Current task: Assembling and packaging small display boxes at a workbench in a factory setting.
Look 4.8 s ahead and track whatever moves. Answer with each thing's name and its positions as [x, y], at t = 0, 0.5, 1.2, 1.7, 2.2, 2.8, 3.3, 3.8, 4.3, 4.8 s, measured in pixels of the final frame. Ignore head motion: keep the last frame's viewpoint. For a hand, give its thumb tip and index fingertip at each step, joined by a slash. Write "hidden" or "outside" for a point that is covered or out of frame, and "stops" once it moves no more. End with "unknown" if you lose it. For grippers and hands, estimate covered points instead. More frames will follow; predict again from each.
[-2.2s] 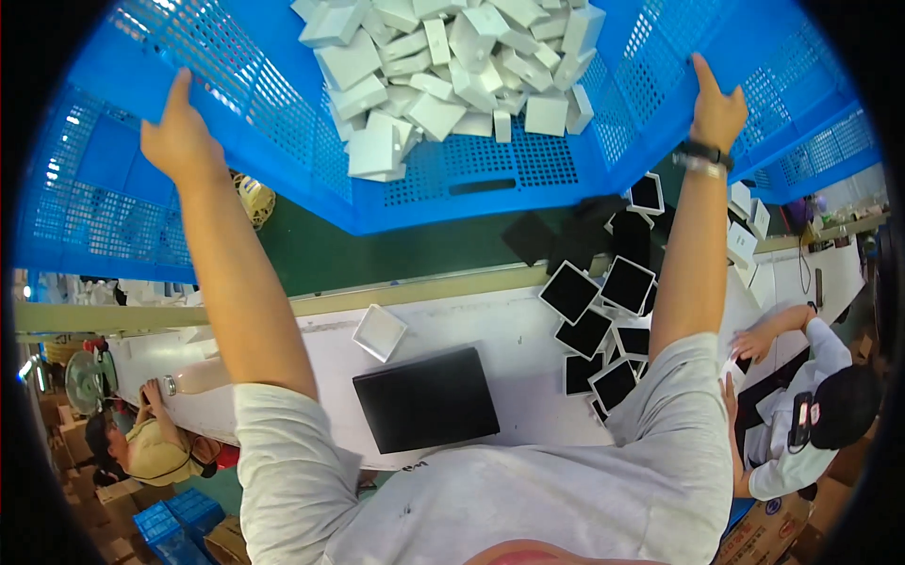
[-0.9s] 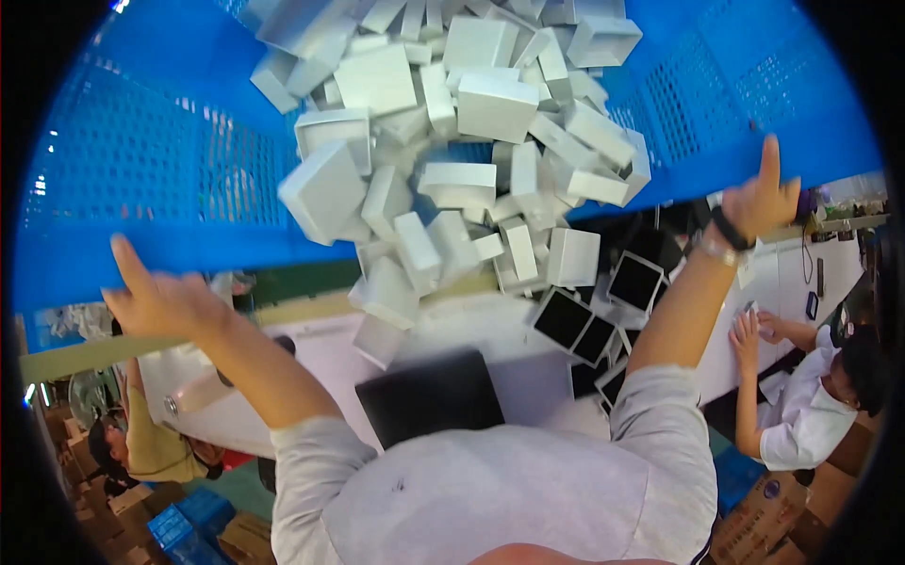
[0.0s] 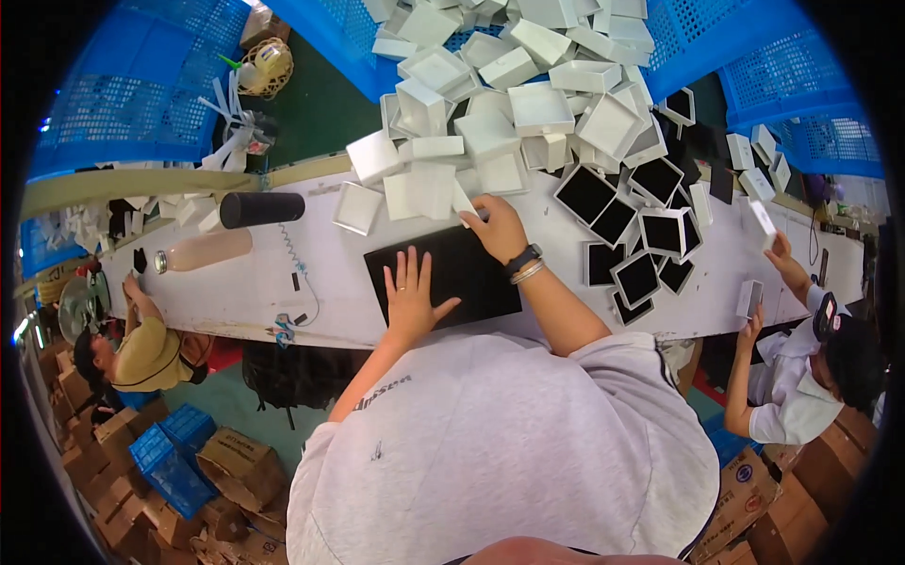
white box tray: [467, 206] [476, 279] [479, 278] [424, 289] [445, 284] [447, 286] [442, 286] [444, 283] [692, 301] [689, 290]
white box tray: hidden [364, 193] [525, 268] [558, 272] [541, 273] [541, 273] [541, 273] [541, 273] [541, 273] [553, 266]
black foam insert: hidden hidden hidden hidden [517, 240] [446, 285] [441, 287] [444, 284] [696, 302] [695, 292]
left hand: [455, 296]/[425, 251] [382, 205]/[364, 180] [438, 286]/[418, 246] [410, 278]/[404, 260] [423, 282]/[415, 257] [453, 315]/[422, 256] [451, 312]/[426, 261] [446, 310]/[431, 264] [393, 210]/[387, 192] [432, 204]/[383, 173]
right hand: [462, 220]/[471, 208] [477, 312]/[469, 293] [555, 250]/[551, 256] [505, 258]/[526, 234] [520, 244]/[534, 230] [459, 290]/[474, 250] [462, 313]/[458, 291] [462, 305]/[459, 279] [669, 309]/[681, 303] [530, 283]/[538, 248]

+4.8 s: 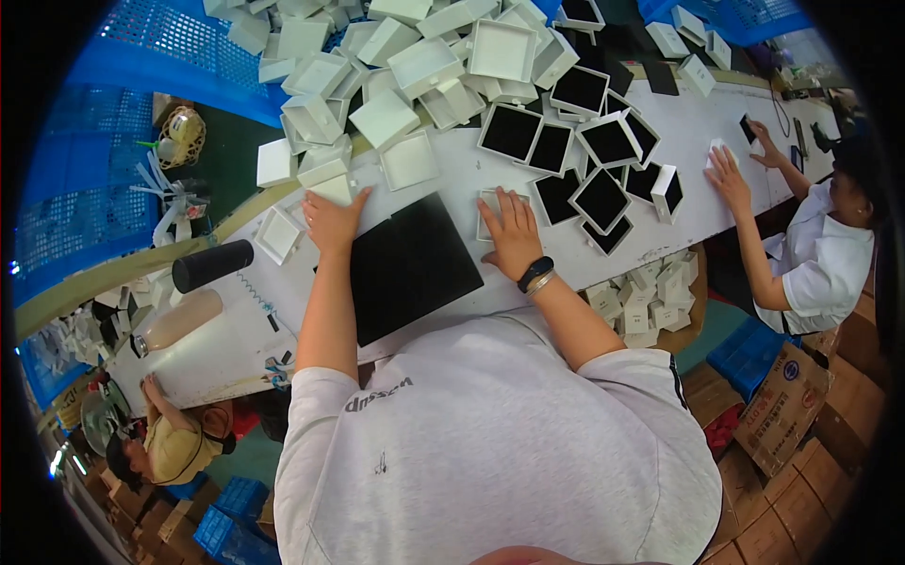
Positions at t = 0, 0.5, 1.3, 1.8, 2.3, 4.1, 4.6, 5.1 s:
white box tray: [502, 215] [512, 212] [415, 229] stops
white box tray: [330, 191] [379, 283] [367, 278] [373, 284] [383, 293] [655, 216] hidden hidden
white box tray: [279, 234] [279, 234] [279, 234] [279, 234] [279, 234] [330, 295] [322, 298] [315, 305]
black foam insert: hidden hidden [385, 294] [367, 291] [379, 300] [660, 218] hidden hidden
black foam insert: hidden hidden hidden hidden hidden hidden [295, 316] [280, 331]
left hand: [366, 199]/[310, 188] [335, 269]/[369, 266] [366, 289]/[356, 273] [372, 285]/[361, 275] [392, 302]/[372, 276] [367, 311]/[345, 293] [383, 304]/[347, 278] [362, 306]/[298, 281]
right hand: [491, 242]/[483, 203] [499, 248]/[495, 222] [408, 267]/[407, 248] [393, 258]/[401, 227] [405, 303]/[402, 255] [413, 273]/[398, 255] [373, 262]/[371, 242] [335, 270]/[329, 259]

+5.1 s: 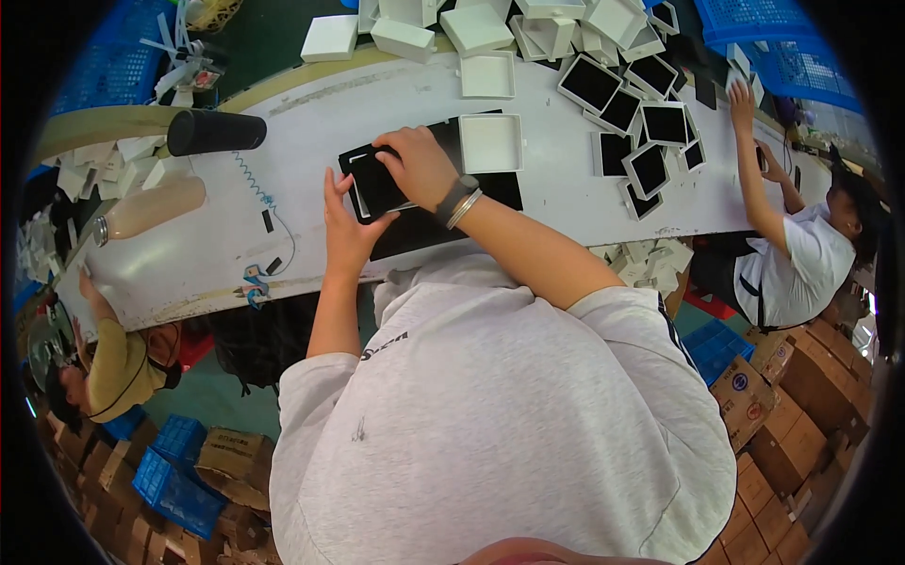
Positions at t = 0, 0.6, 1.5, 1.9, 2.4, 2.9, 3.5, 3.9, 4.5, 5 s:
white box tray: [491, 143] [491, 143] [491, 143] [491, 143] [491, 143] [491, 143] [488, 138] [485, 138] [520, 161] [696, 201]
white box tray: [382, 185] [373, 183] [417, 170] [609, 150] [766, 174] [766, 174] [766, 174] hidden hidden hidden
black foam sheet stack: [428, 188] [428, 188] [428, 188] [428, 188] [435, 180] [431, 175] [433, 173] [433, 173] [433, 173] [449, 172]
black foam insert: [380, 184] [354, 180] [434, 164] [626, 148] [774, 176] [774, 176] [774, 176] hidden hidden hidden
black foam insert: hidden hidden hidden hidden hidden [460, 221] [499, 135] [491, 136] [522, 160] [698, 204]
left hand: [396, 215]/[329, 171] [379, 204]/[357, 171] [393, 215]/[356, 165] [411, 219]/[379, 167] [432, 246]/[415, 175] [431, 245]/[409, 173] [480, 177]/[454, 102] [479, 177]/[473, 122] [505, 205]/[515, 179] [440, 172]/[423, 125]
right hand: [381, 165]/[377, 152] [419, 223]/[407, 193] [420, 204]/[409, 175] [579, 209]/[582, 194] [605, 188]/[607, 176] [466, 224]/[461, 208] [498, 150]/[513, 140] [497, 173]/[509, 139] [527, 205]/[531, 182] [672, 224]/[678, 228]

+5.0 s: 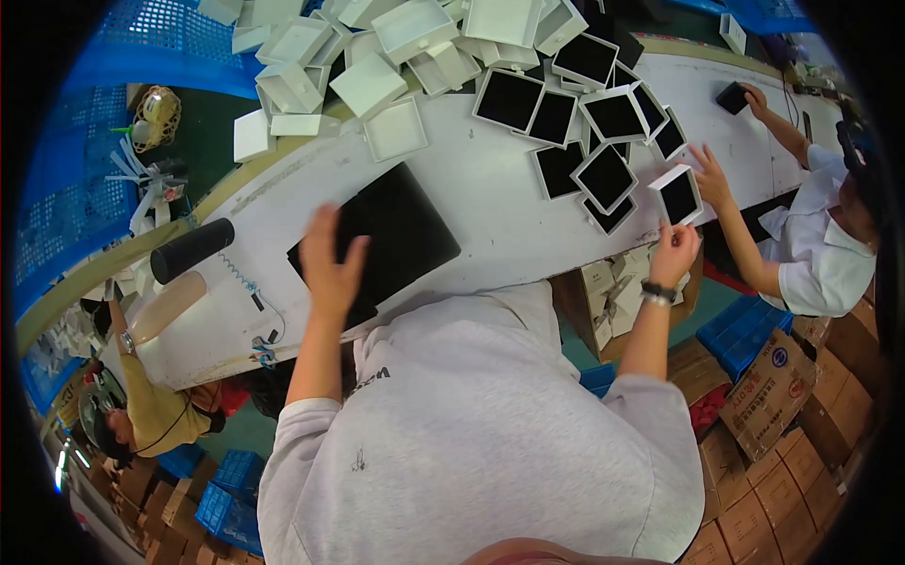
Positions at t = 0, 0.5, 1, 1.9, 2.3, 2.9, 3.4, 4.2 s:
white box tray: [677, 195] [611, 206] stops
white box tray: [394, 129] [394, 129] [394, 129] [394, 129] [394, 129] [394, 129] [394, 129] [405, 249]
black foam sheet stack: [378, 243] [382, 235] [384, 238] [381, 239] [394, 233] [397, 231] [412, 231] [406, 234]
black foam insert: [680, 198] [612, 206] stops
black foam insert: hidden hidden hidden hidden [534, 61] [542, 71] [532, 111] [390, 257]
white tray with black lining: [508, 100] [508, 100] [508, 100] [508, 100] [529, 96] [603, 98] stops
white tray with black lining: [553, 117] [553, 117] [553, 117] [571, 99] [659, 106] stops
white tray with black lining: [615, 116] [615, 116] [683, 107] [705, 117] [705, 117] [705, 117] hidden hidden
white tray with black lining: [605, 178] [604, 166] [649, 118] [674, 114] [674, 114] [674, 114] hidden hidden
left hand: [368, 246]/[336, 210] [355, 273]/[309, 260] [352, 276]/[312, 263] [347, 273]/[309, 263] [361, 271]/[320, 258] [368, 271]/[327, 254] [385, 230]/[347, 204] [365, 259]/[365, 232]
right hand: [656, 224]/[664, 227] [577, 168]/[599, 140] [631, 109]/[660, 87] [548, 128]/[561, 91] [557, 133]/[562, 100] [559, 78]/[576, 67] [547, 127]/[559, 111] [414, 297]/[389, 253]

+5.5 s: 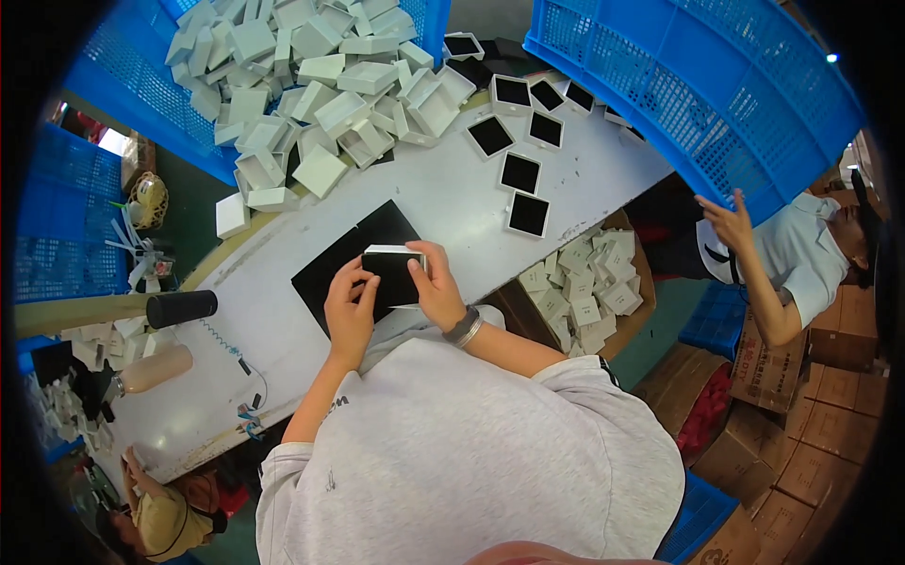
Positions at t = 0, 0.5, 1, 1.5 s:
left hand: [375, 282]/[362, 264] [378, 275]/[366, 259] [373, 264]/[358, 243] [391, 275]/[382, 252]

